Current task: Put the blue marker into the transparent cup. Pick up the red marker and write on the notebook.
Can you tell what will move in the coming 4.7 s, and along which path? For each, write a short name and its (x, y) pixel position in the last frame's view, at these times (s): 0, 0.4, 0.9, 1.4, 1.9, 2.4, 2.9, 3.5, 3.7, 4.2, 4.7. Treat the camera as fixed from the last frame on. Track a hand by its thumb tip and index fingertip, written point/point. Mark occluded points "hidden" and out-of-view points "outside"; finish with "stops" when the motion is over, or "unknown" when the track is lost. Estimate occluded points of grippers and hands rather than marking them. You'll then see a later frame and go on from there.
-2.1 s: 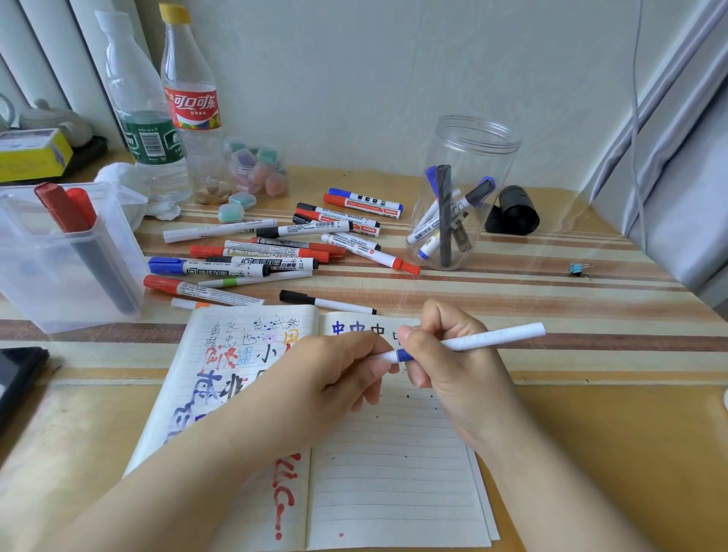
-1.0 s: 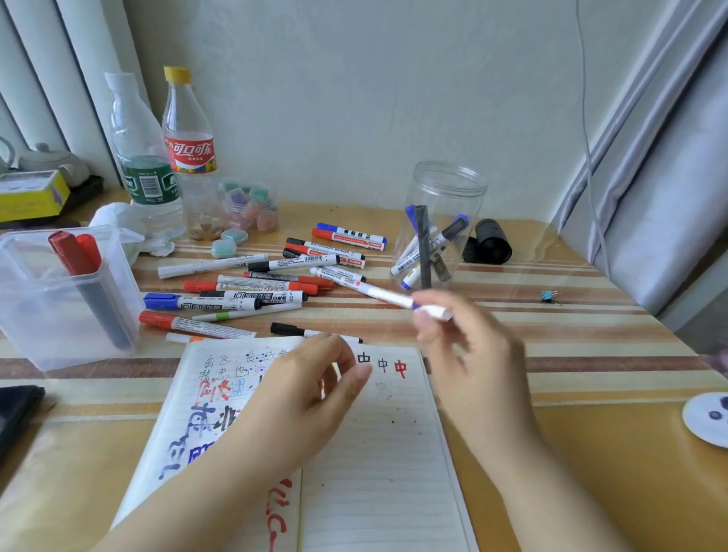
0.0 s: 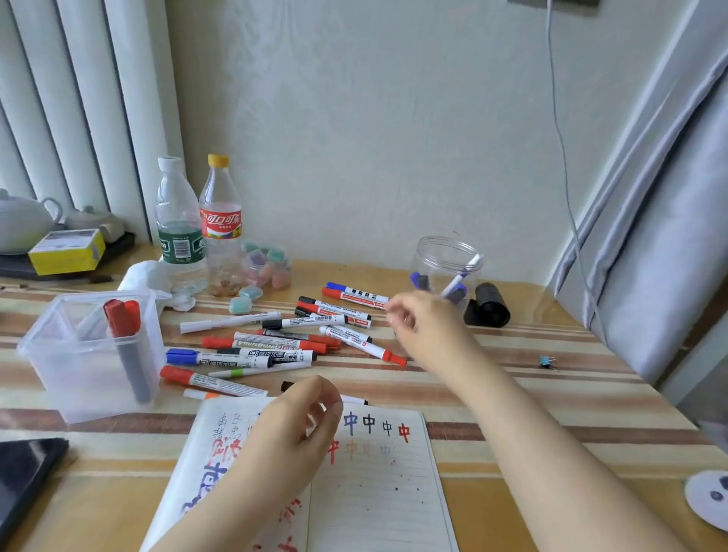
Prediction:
white marker with red cap: (364, 346) (361, 346) (390, 393) (360, 453) (361, 459) (363, 465) (370, 458) (370, 458) (387, 458) (414, 443) (398, 453)
left hand: (337, 402)/(342, 414) (335, 412)/(340, 418) (373, 430)/(373, 412) (365, 463)/(349, 461) (348, 470)/(339, 469) (361, 463)/(357, 459) (371, 471)/(355, 469) (367, 469)/(342, 462) (343, 448)/(325, 456) (333, 442)/(327, 450) (344, 439)/(341, 444)
right hand: (390, 312)/(382, 305) (374, 348)/(377, 344) (361, 415)/(354, 420) (357, 461)/(347, 416) (350, 474)/(344, 429) (354, 468)/(351, 420) (361, 460)/(365, 448) (363, 465)/(367, 464) (375, 462)/(374, 444) (390, 443)/(374, 408) (378, 460)/(356, 427)

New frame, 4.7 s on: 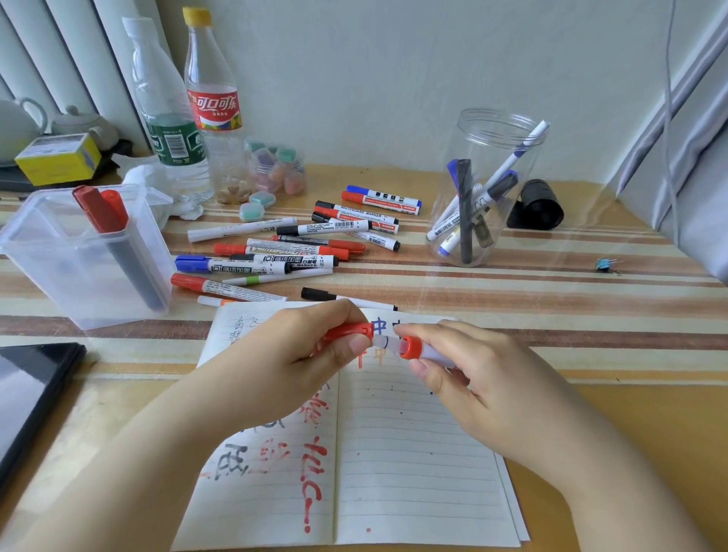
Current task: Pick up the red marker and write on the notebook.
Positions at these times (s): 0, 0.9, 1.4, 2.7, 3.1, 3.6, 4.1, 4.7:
white marker with red cap: (435, 354) (404, 363) (406, 338) (391, 301) (389, 357) (384, 364) (387, 367) (387, 341)
left hand: (371, 338)/(368, 345) (397, 371)/(388, 350) (388, 346)/(372, 333) (374, 316)/(354, 295) (410, 364)/(392, 355) (396, 373)/(367, 379) stops
right hand: (412, 361)/(384, 328) (398, 367)/(383, 341) (411, 355)/(408, 324) (461, 318)/(453, 293) (394, 363)/(388, 357) (386, 365)/(385, 358) (378, 374)/(394, 379) (396, 375)/(409, 388)

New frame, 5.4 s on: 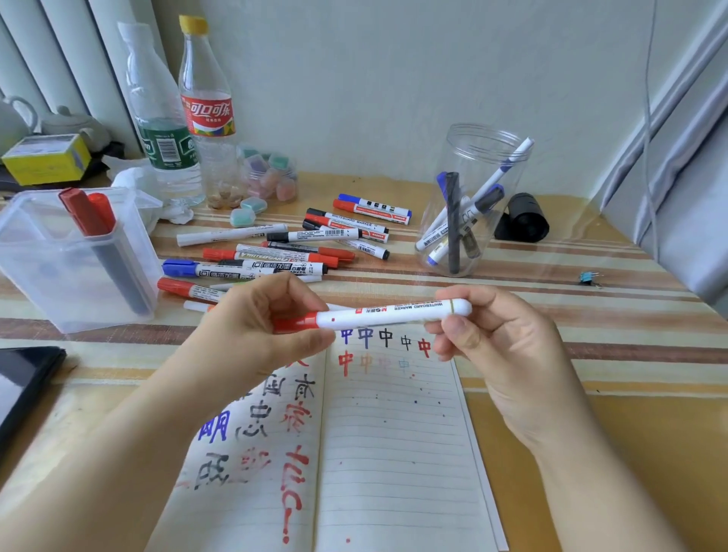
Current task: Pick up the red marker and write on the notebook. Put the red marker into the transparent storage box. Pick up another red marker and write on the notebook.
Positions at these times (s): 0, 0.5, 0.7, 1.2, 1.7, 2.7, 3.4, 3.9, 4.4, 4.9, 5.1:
white marker with red cap: (373, 316) (368, 316) (344, 306) outside (59, 252) (42, 256) stops
red-capped marker with red label: (205, 293) (205, 293) (205, 293) (205, 293) (205, 293) (282, 297) (363, 373) (348, 377) (402, 366) (455, 327) (480, 345)
left hand: (339, 348)/(327, 326) (346, 335)/(334, 301) (329, 318)/(308, 292) outside (13, 206)/(11, 196) (244, 290)/(246, 259) (377, 381)/(353, 389) (358, 387)/(339, 392) (326, 364)/(304, 380) (376, 461)/(372, 424) (386, 461)/(370, 443)
right hand: (448, 322)/(434, 298) (438, 311)/(420, 297) (422, 310)/(409, 305) (276, 325)/(265, 301) (271, 334)/(256, 315) (315, 295)/(319, 285) (365, 386)/(359, 349) (353, 390)/(372, 394) (381, 368)/(380, 280) (420, 352)/(407, 339) (445, 309)/(418, 338)

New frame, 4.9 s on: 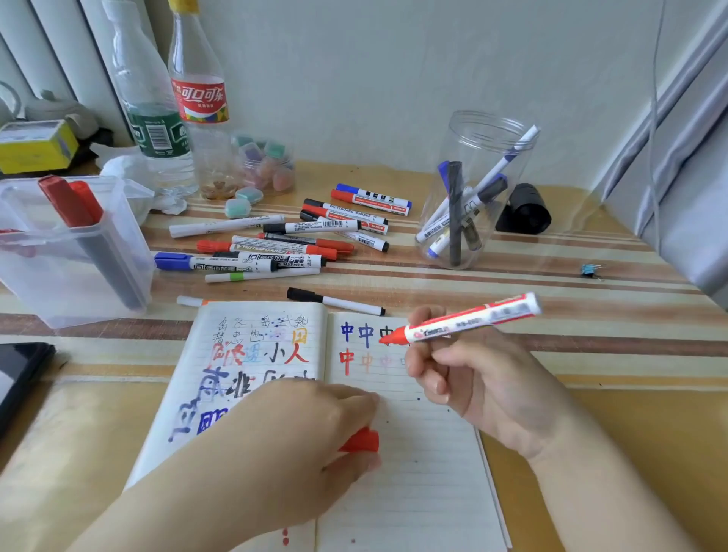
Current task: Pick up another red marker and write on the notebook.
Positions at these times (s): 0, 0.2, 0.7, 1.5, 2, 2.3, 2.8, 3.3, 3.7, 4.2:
red-capped marker with red label: (461, 322) (486, 340) (499, 343) (490, 342) (492, 345) (501, 341) (513, 338) (502, 350) (455, 357) (436, 345)
left hand: (380, 460)/(374, 420) (389, 460)/(372, 441) (412, 472)/(410, 431) (417, 465)/(418, 413) (419, 461)/(418, 413) (416, 463)/(419, 415) (421, 437)/(421, 402) (411, 387)/(399, 382) (418, 402)/(419, 419) (410, 377)/(388, 409)
right hand: (423, 347)/(410, 334) (449, 303)/(421, 333) (440, 332)/(465, 355) (440, 336)/(465, 359) (439, 341)/(466, 362) (447, 330)/(471, 355) (440, 324)/(475, 357) (434, 340)/(458, 367) (394, 354)/(425, 381) (370, 343)/(401, 376)

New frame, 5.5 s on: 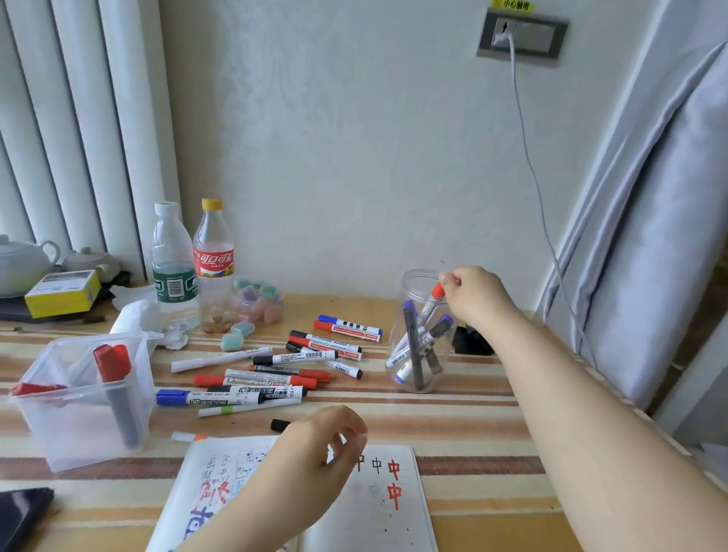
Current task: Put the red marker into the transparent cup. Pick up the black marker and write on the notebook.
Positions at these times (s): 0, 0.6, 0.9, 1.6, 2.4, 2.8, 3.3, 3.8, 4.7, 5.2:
red-capped marker with red label: (428, 312) (415, 336) stops
white marker with black cap: (295, 357) (295, 357) (289, 357) (346, 455) (356, 512) (409, 515) (418, 490) (393, 492) (387, 513) (395, 514)
left hand: (364, 427)/(373, 438) (309, 446)/(318, 449) (293, 442)/(305, 437) (323, 452)/(317, 458) (352, 519)/(330, 526) (322, 514)/(326, 515) outside/(368, 548) outside outside outside
right hand: (447, 271)/(445, 295) (328, 366)/(317, 348) (304, 351)/(290, 338) (367, 471)/(350, 446) (351, 528)/(344, 467) (382, 487)/(372, 481) (363, 470)/(368, 490) (340, 480)/(357, 507) (336, 497)/(360, 525) (345, 503)/(367, 528)

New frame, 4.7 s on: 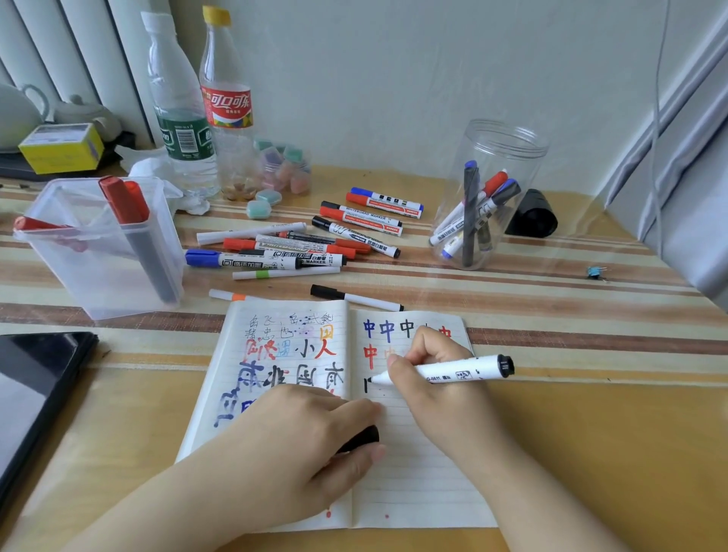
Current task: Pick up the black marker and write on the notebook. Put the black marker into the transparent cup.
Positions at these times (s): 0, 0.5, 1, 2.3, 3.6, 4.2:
white marker with black cap: (444, 371) (452, 372) (446, 369) (440, 371) (620, 41) (472, 200)
left hand: (381, 448)/(379, 427) (380, 449)/(384, 429) (381, 452)/(387, 432) (386, 402)/(381, 402) (479, 227)/(491, 229) (410, 262)/(418, 262)
right hand: (389, 355)/(418, 379) (398, 360)/(426, 382) (393, 349)/(423, 376) (390, 363)/(417, 392) (631, 37)/(624, 40) (520, 126)/(514, 121)

